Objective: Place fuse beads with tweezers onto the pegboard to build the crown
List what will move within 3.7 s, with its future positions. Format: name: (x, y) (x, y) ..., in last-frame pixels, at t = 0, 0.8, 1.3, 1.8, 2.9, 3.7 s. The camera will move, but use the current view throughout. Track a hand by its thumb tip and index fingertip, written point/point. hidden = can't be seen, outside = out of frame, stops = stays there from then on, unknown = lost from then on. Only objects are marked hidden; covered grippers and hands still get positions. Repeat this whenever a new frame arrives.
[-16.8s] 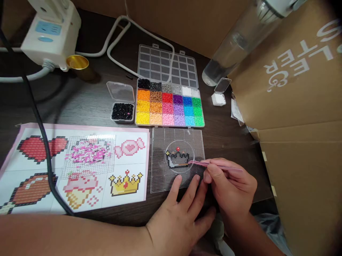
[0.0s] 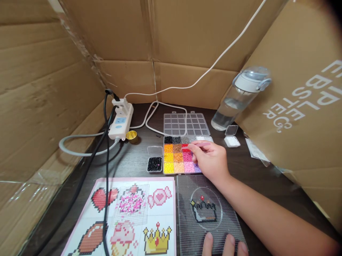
pink tweezers: (197, 146) (198, 145) (261, 199) (255, 225) (256, 226) (276, 214)
right hand: (190, 144)/(189, 150) (195, 143)/(194, 148) (254, 194)/(250, 195) (246, 221)/(239, 217) (247, 221)/(242, 217) (280, 208)/(273, 205)

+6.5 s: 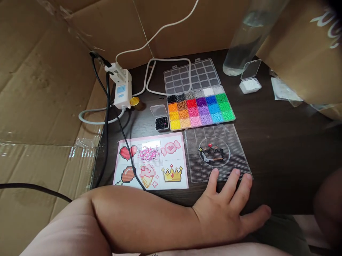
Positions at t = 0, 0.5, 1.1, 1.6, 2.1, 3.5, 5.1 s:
pink tweezers: hidden hidden (281, 105) (254, 109) (241, 116) (238, 116) (223, 113)

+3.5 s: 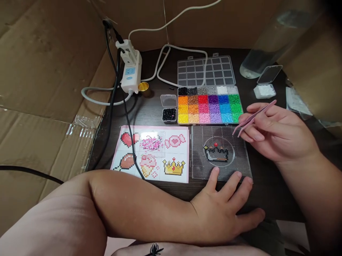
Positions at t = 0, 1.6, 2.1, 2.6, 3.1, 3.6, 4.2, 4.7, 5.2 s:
pink tweezers: (254, 117) (239, 112) (241, 110) (242, 107) (215, 99) (210, 102) (209, 106) (213, 105) (211, 101)
right hand: (253, 117)/(250, 109) (239, 112)/(235, 111) (238, 110)/(232, 110) (235, 109)/(230, 108) (204, 97)/(206, 98) (198, 103)/(198, 104) (197, 104)/(199, 105) (199, 105)/(201, 105) (199, 100)/(200, 104)

